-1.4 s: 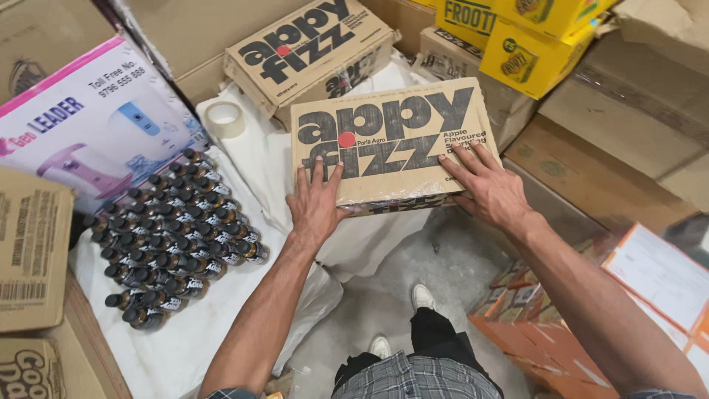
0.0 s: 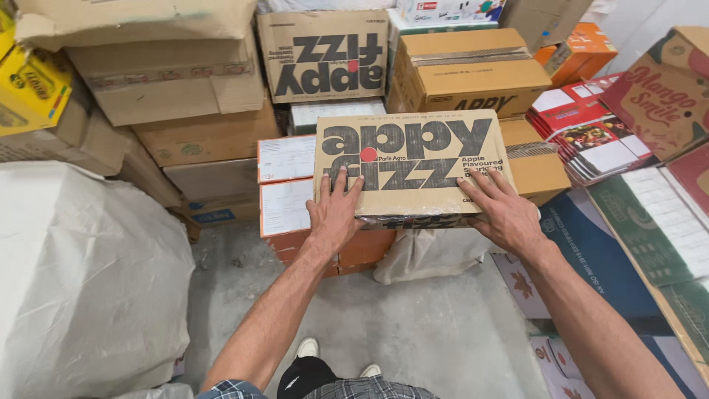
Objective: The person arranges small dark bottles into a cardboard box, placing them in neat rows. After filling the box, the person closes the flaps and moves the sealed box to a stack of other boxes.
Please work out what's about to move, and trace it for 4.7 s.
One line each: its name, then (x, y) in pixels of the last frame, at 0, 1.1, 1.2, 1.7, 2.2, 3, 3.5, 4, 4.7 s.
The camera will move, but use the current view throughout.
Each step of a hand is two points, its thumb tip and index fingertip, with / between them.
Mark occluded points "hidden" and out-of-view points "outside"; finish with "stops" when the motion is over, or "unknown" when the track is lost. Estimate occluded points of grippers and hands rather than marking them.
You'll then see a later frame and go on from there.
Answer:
appy fizz cardboard box: (410, 168) (470, 169) (468, 168) (461, 158) (455, 154) (463, 149) stops
left hand: (369, 222)/(361, 180) (446, 197)/(447, 158) (448, 196)/(448, 158) (474, 195)/(472, 156) (480, 190)/(475, 152) (501, 161)/(478, 143) (491, 164)/(498, 155) (431, 186)/(416, 162) (252, 276)/(239, 257)
right hand: (470, 223)/(459, 184) (534, 204)/(533, 168) (535, 200)/(534, 166) (557, 184)/(547, 152) (558, 184)/(550, 147) (564, 182)/(553, 145) (516, 170)/(506, 159) (437, 179)/(434, 176) (275, 240)/(260, 240)

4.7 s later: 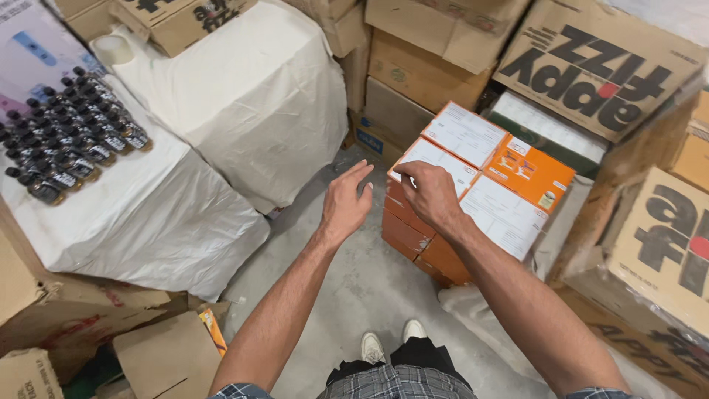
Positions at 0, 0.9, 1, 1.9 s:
left hand: (369, 186)/(372, 167) (239, 113)/(222, 85) (231, 102)/(210, 71) (157, 46)/(142, 29)
right hand: (404, 178)/(395, 168) (286, 78)/(277, 51) (276, 67)/(267, 41) (188, 23)/(183, 5)

